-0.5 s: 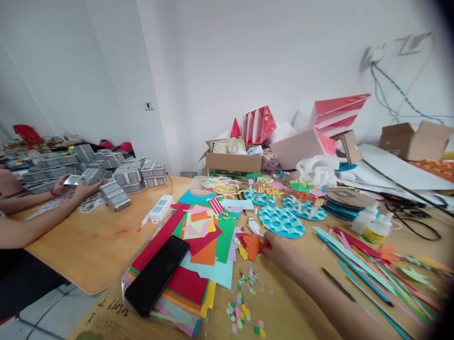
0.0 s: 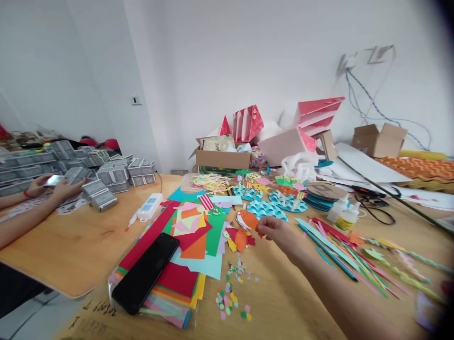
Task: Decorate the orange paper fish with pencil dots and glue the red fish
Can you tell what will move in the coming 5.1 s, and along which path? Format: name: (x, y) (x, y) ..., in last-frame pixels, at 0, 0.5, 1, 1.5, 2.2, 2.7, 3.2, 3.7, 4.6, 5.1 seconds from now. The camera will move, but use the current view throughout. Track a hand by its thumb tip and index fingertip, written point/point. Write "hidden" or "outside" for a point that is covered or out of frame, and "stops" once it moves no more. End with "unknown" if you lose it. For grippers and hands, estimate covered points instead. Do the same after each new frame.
orange paper fish: (248, 220) (290, 306) (291, 320) (292, 322) (292, 322) (292, 322) (292, 322) (292, 322) (294, 322) (292, 319)
small orange paper fish: (240, 241) (240, 241) (240, 241) (240, 237) (239, 242) (239, 229) (232, 225) (235, 230) stops
right hand: (259, 229)/(259, 232) (311, 312)/(308, 311) (308, 319)/(304, 320) (313, 325)/(306, 318) (314, 322)/(306, 319) (314, 322)/(306, 320) (316, 324)/(307, 321) (323, 325)/(311, 317) (315, 325)/(306, 333) (313, 326)/(302, 332)

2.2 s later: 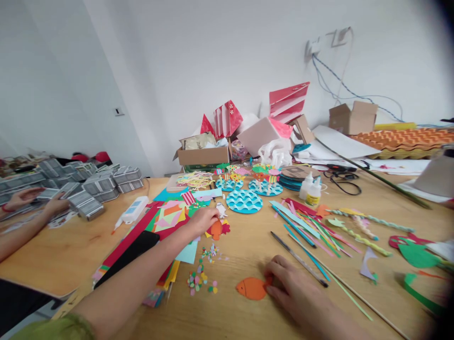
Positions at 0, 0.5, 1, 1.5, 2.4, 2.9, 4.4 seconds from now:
orange paper fish: (253, 289) (253, 289) (253, 289) (253, 289) (255, 289) (254, 287) (255, 277)
small orange paper fish: (216, 230) (216, 218) (210, 216) stops
left hand: (215, 219)/(219, 221) (214, 207)/(212, 210) (210, 207)/(209, 208) (237, 253)/(243, 255) (245, 321)/(253, 306) (243, 312)/(251, 303) (242, 273)/(247, 271)
right hand: (272, 286)/(267, 285) (272, 286)/(267, 286) (274, 287)/(267, 286) (280, 287)/(271, 283) (271, 287)/(264, 296) (270, 289)/(262, 296) (274, 276)/(276, 281)

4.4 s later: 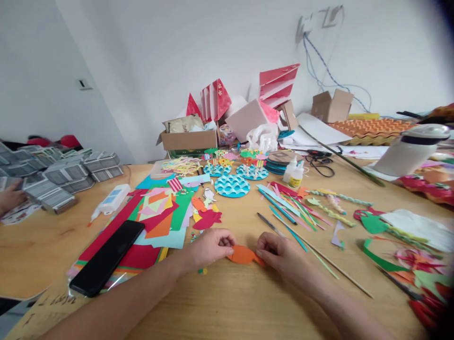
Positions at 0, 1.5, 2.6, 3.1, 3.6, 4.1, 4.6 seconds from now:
orange paper fish: (243, 255) (242, 251) (244, 242) stops
red paper fish: (207, 220) (210, 218) (198, 207) (208, 220) (210, 236) (218, 242) (218, 242)
left hand: (231, 253)/(236, 250) (202, 227)/(201, 220) (197, 216)/(197, 213) (202, 232)/(210, 214) (200, 249)/(212, 230) (207, 254)/(214, 252) (208, 254)/(211, 252)
right hand: (261, 252)/(263, 257) (258, 248)/(260, 254) (257, 242)/(261, 247) (258, 242)/(261, 246) (258, 238)/(260, 241) (260, 237)/(258, 240) (260, 237)/(256, 239)

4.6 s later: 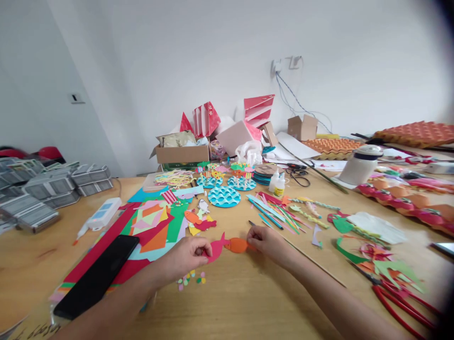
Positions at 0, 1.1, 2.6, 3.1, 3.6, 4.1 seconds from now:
orange paper fish: (238, 246) (239, 250) (241, 255) stops
red paper fish: (215, 249) (206, 230) stops
left hand: (206, 262)/(209, 260) (198, 239)/(202, 241) (197, 230)/(203, 232) (216, 251)/(222, 250) (236, 296)/(237, 264) (224, 286)/(236, 265)
right hand: (252, 243)/(248, 246) (253, 247)/(249, 249) (253, 245)/(250, 252) (253, 248)/(249, 252) (251, 251)/(248, 257) (254, 248)/(250, 253)

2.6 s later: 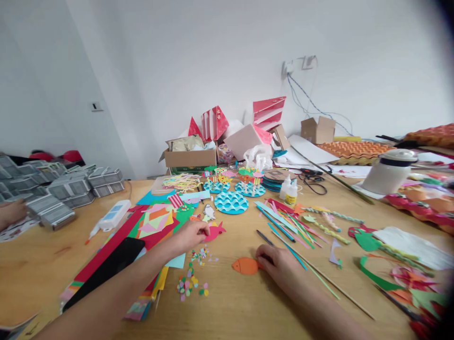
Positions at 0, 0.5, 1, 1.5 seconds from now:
left hand: (202, 237)/(208, 239) (221, 262)/(227, 261) (241, 314)/(243, 278) (228, 300)/(242, 279)

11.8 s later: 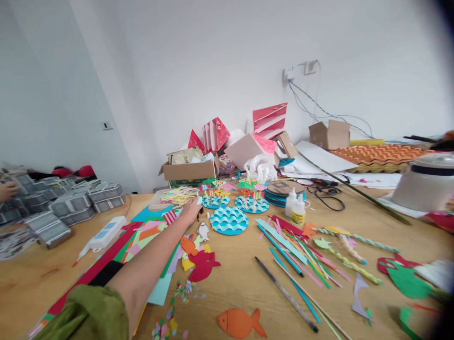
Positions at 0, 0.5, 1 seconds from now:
left hand: (203, 209)/(203, 204) (207, 212)/(206, 211) (204, 212)/(206, 214)

